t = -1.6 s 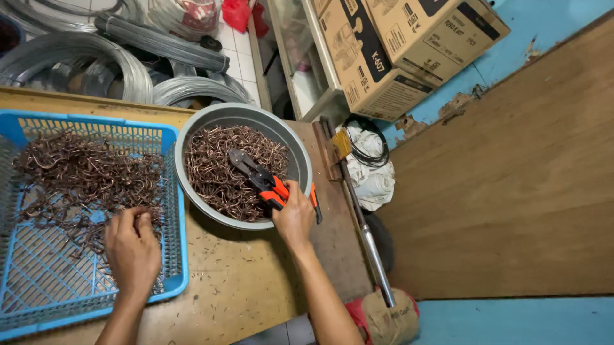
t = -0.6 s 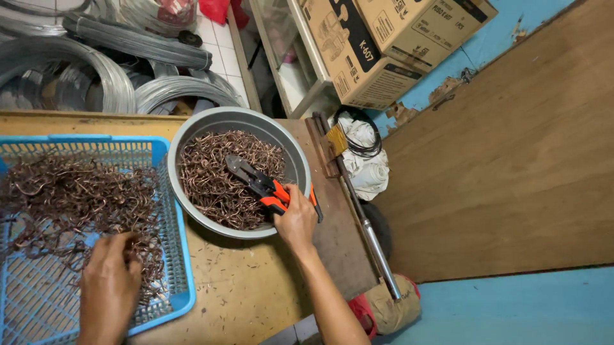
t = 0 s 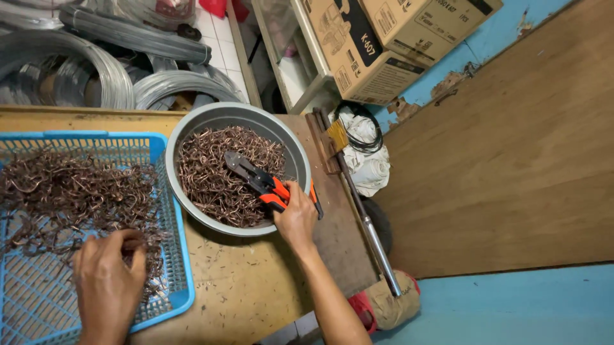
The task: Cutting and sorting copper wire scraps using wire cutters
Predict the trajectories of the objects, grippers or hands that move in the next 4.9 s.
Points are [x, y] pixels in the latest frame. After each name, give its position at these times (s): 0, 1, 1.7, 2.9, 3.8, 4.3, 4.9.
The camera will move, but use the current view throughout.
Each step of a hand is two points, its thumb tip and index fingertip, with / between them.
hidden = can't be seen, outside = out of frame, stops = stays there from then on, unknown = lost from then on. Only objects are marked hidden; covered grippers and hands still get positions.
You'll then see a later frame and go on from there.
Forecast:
orange and black wire cutters: [263, 181] [276, 205] [280, 207] [255, 227] [247, 229] [261, 204] [261, 186]
bent copper wire scrap: hidden [168, 226] [176, 229] [206, 211] [207, 209] [216, 196] [217, 180]
left hand: [141, 249]/[136, 240] [167, 238]/[164, 224] [171, 237]/[178, 241] [204, 219]/[202, 208] [203, 215]/[203, 211] [220, 207]/[210, 201] [216, 192]/[210, 181]
right hand: [280, 208]/[286, 187] [274, 231]/[275, 226] [277, 238]/[274, 228] [281, 268]/[267, 242] [263, 264]/[268, 221] [288, 233]/[287, 194] [291, 205]/[286, 185]

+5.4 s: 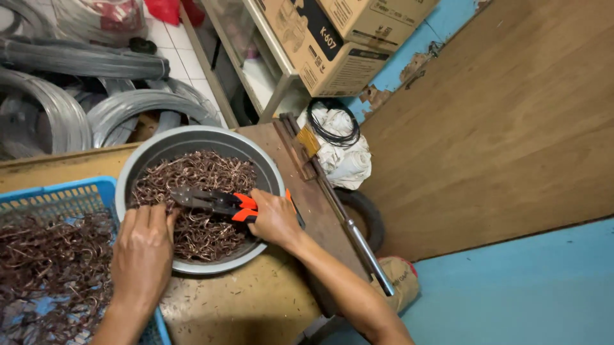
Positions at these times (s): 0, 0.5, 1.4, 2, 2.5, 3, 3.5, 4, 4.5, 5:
orange and black wire cutters: [226, 204] [224, 211] [234, 194] [276, 221] [278, 246] [257, 245] [252, 250] [264, 246] [283, 239] [272, 247]
bent copper wire scrap: hidden hidden hidden hidden hidden hidden hidden hidden [157, 266] [173, 241]
left hand: [172, 220]/[164, 216] [167, 211]/[165, 211] [165, 219]/[167, 227] [191, 213]/[187, 220] [198, 226]/[182, 211] [127, 311]/[112, 302] [116, 318]/[125, 305] [118, 294]/[116, 296] [141, 285]/[155, 262] [170, 253]/[170, 240]
right hand: [258, 217]/[259, 208] [245, 233]/[247, 227] [257, 221]/[262, 205] [267, 250]/[274, 250] [273, 266]/[282, 268] [255, 267]/[255, 269] [250, 270]/[249, 273] [263, 282]/[265, 261] [278, 276]/[272, 245] [282, 275]/[271, 253]

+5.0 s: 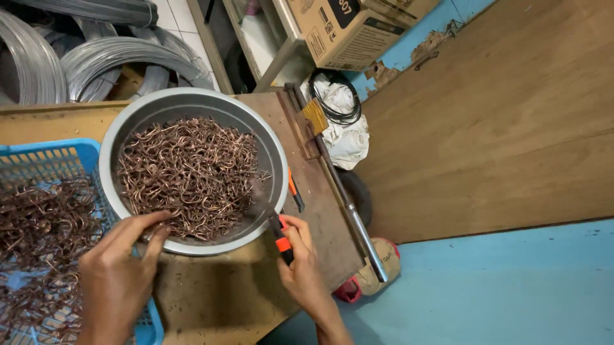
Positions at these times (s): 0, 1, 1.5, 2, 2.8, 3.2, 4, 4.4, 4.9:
orange and black wire cutters: [276, 228] [255, 230] [259, 230] [263, 231] [250, 242] [254, 243] [256, 232] [248, 232] [243, 232]
bent copper wire scrap: [171, 217] [188, 201] [187, 204] [195, 214] [205, 204] [212, 212] [195, 200] [195, 202] [199, 210]
left hand: [167, 230]/[167, 215] [184, 215]/[186, 194] [180, 222]/[174, 191] [186, 217]/[195, 203] [189, 218]/[196, 212] [211, 226]/[207, 214] [177, 209]/[185, 213] [184, 213]/[183, 207] [196, 217]/[191, 206]
right hand: [285, 258]/[275, 235] [272, 271]/[261, 235] [268, 261]/[262, 235] [271, 259]/[265, 238] [254, 268]/[257, 266] [256, 266]/[253, 250] [274, 269]/[265, 241] [272, 275]/[259, 249] [255, 267]/[253, 247]

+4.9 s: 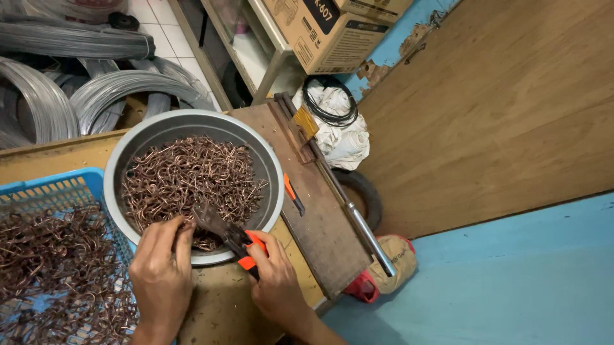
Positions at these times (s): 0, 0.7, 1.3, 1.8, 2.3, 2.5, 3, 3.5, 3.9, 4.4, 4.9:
orange and black wire cutters: [237, 239] [242, 229] [241, 221] [238, 217] [233, 207] [237, 197] [234, 203] [227, 206] stops
bent copper wire scrap: [191, 221] [196, 223] [192, 223] [190, 216] [184, 208] hidden hidden hidden hidden hidden hidden
left hand: [189, 229]/[183, 218] [201, 235]/[185, 219] [190, 236]/[188, 219] [188, 232]/[186, 217] [185, 220]/[177, 213] [186, 219]/[178, 206] [182, 230]/[178, 218] [114, 287]/[111, 268] [102, 287]/[112, 284] [117, 285]/[94, 276] [124, 271]/[95, 265]
right hand: [252, 271]/[248, 252] [262, 266]/[266, 212] [271, 247]/[265, 202] [265, 239]/[257, 211] [269, 224]/[261, 214] [265, 214]/[269, 207] [259, 217]/[263, 214] [256, 217]/[254, 211] [252, 215]/[252, 207] [261, 216]/[257, 212] [261, 218]/[255, 210]

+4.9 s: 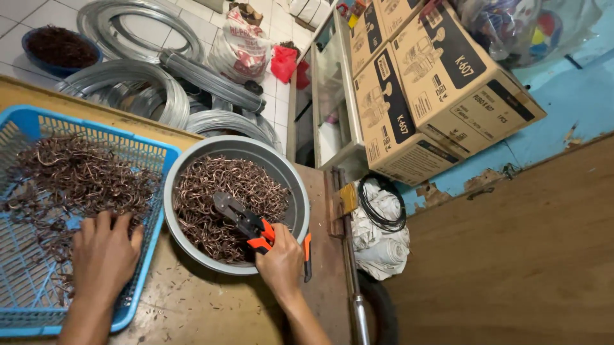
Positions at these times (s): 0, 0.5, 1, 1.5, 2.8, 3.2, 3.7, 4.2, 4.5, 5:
orange and black wire cutters: [248, 223] [249, 223] [249, 221] [249, 223] [279, 238] [250, 242] [248, 243] [255, 240] [259, 237] [261, 229]
bent copper wire scrap: hidden hidden hidden [146, 222] [196, 218] [219, 213] [220, 212] [215, 215] [220, 219] [228, 213]
left hand: [142, 230]/[128, 214] [140, 236]/[129, 218] [136, 231]/[126, 219] [137, 225]/[147, 214] [193, 222]/[186, 209] [216, 216]/[213, 210] [219, 219]/[207, 234] [209, 227]/[207, 219] [212, 227]/[220, 225] [222, 220]/[228, 224]
right hand: [270, 250]/[269, 238] [273, 250]/[268, 237] [269, 249]/[270, 240] [258, 236]/[269, 237] [277, 280]/[279, 259] [261, 289]/[260, 264] [266, 291]/[262, 260] [269, 284]/[268, 258] [272, 279]/[271, 251] [274, 261]/[289, 227]

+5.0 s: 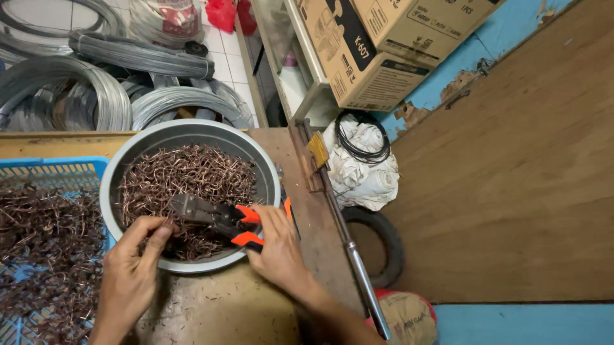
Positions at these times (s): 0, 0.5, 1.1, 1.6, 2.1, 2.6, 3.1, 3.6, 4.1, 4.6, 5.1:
orange and black wire cutters: [223, 218] [224, 203] [224, 193] [220, 190] [216, 194] [217, 195] [216, 195] [215, 196] [214, 196] [225, 187] [212, 215]
bent copper wire scrap: [172, 218] [170, 206] [170, 199] hidden hidden hidden hidden hidden hidden hidden hidden
bent copper wire scrap: hidden hidden hidden hidden hidden hidden [60, 213] [101, 223] [118, 221] [114, 210] [138, 205]
left hand: [166, 230]/[177, 230] [165, 221]/[174, 216] [166, 208]/[170, 205] [157, 218]/[142, 206] [47, 240]/[21, 227] [34, 229]/[27, 228] [43, 220]/[29, 215] [75, 225]/[78, 217] [110, 231]/[96, 222] [100, 235]/[93, 216] [128, 226]/[126, 212]
right hand: [248, 246]/[252, 206] [259, 225]/[252, 193] [252, 211]/[258, 204] [240, 207]/[246, 200] [247, 216]/[243, 198] [247, 212]/[244, 197] [243, 211]/[243, 198] [247, 213]/[244, 196] [242, 207]/[244, 199] [245, 206]/[248, 197] [230, 245]/[240, 234]

